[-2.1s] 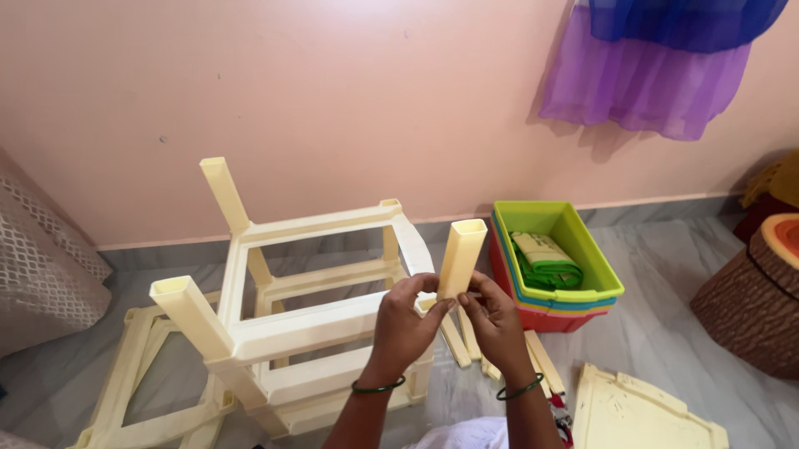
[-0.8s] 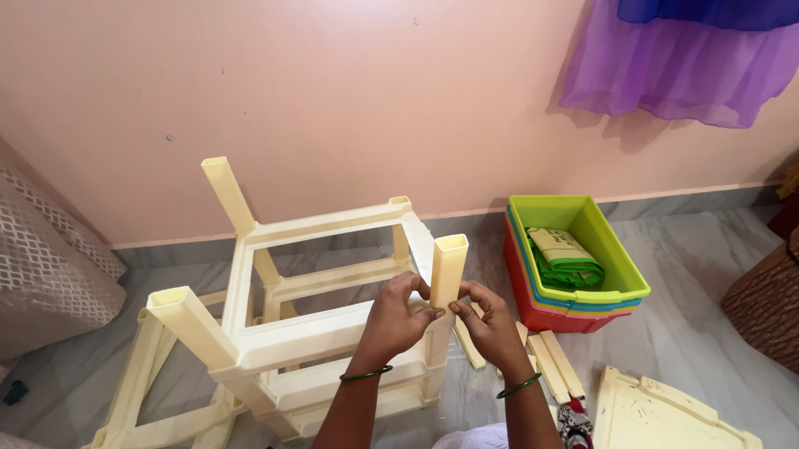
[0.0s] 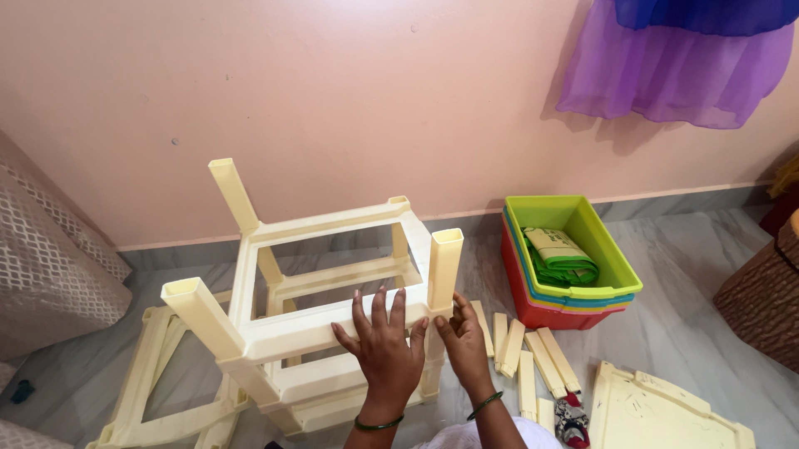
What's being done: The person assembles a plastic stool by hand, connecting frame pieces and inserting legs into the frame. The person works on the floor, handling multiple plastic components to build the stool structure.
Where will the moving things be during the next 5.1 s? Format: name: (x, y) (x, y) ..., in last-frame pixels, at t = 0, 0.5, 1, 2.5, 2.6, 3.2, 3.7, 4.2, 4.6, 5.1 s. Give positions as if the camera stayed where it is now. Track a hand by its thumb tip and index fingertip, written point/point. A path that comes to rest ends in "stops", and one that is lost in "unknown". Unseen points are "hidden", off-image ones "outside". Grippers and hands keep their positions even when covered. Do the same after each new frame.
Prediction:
cream plastic stool frame assembly: (335, 312) (340, 298) (339, 294) (361, 293) (361, 294) (360, 292) (350, 287) (335, 295) (345, 291) (345, 291)
cream hollow plastic leg: (443, 271) (413, 289) (406, 296) (321, 320) (322, 320) (277, 312) (237, 301) (250, 316) (242, 302) (242, 302)
left hand: (424, 318)/(400, 293) (401, 332)/(380, 299) (439, 338)/(391, 309) (355, 360)/(327, 327) (362, 352)/(328, 330) (317, 340)/(300, 310) (280, 337)/(273, 301) (306, 371)/(259, 366) (472, 397)/(463, 374) (575, 408)/(566, 392)
right hand: (436, 316)/(441, 300) (408, 344)/(410, 335) (437, 322)/(443, 301) (397, 343)/(399, 313) (405, 338)/(403, 303) (401, 337)/(400, 303) (376, 351)/(384, 317) (394, 368)/(400, 335) (467, 371)/(478, 341) (575, 395)/(578, 396)

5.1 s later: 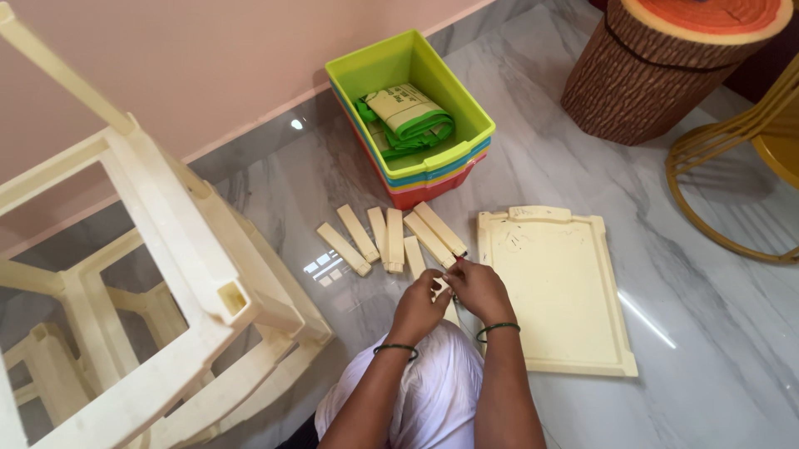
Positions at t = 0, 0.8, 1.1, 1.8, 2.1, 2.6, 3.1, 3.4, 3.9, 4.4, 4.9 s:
cream plastic stool frame assembly: (131, 306) (131, 306) (131, 306) (131, 306) (131, 306) (131, 306) (138, 316) (134, 314) (123, 318) (110, 325) (85, 342)
cream hollow plastic leg: (449, 311) (440, 293) (438, 289) (410, 265) (358, 284) (133, 293) (130, 260) (124, 247) (119, 244) (131, 254) (127, 263)
left hand: (449, 291)/(440, 276) (441, 313)/(438, 307) (433, 312)/(439, 305) (411, 293)/(402, 281) (372, 317)/(357, 296) (200, 328)/(148, 277) (213, 292)/(177, 269) (212, 282)/(178, 264) (208, 284)/(172, 263) (206, 290)/(170, 268) (196, 299)/(158, 279)
right hand: (447, 277)/(451, 274) (440, 293)/(442, 283) (437, 283)/(444, 272) (411, 272)/(412, 247) (363, 292)/(363, 260) (109, 306)/(100, 208) (69, 237)/(95, 235) (58, 227)/(92, 231) (56, 226)/(88, 233) (66, 233)/(98, 237) (84, 232)/(108, 237)

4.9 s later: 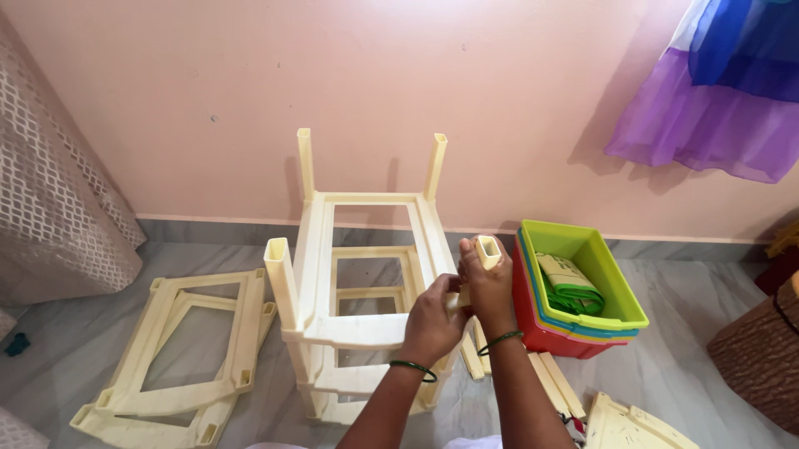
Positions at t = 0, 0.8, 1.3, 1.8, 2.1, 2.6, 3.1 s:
cream hollow plastic leg: (283, 284) (283, 284) (283, 284) (299, 295) (354, 313) (406, 321) (418, 321)
cream hollow plastic leg: (481, 268) (482, 265) (492, 274) (493, 280) (495, 248) (491, 227) (495, 224)
left hand: (474, 308)/(461, 285) (463, 315)/(456, 290) (356, 351)/(330, 346) (336, 355)/(300, 331) (372, 385)/(332, 358) (347, 360)/(321, 333) (363, 336)/(350, 302)
right hand: (464, 242)/(468, 251) (464, 254)/(468, 263) (429, 344)/(477, 333) (349, 363)/(358, 337) (402, 338)/(399, 336) (417, 345)/(426, 319) (377, 351)/(396, 329)

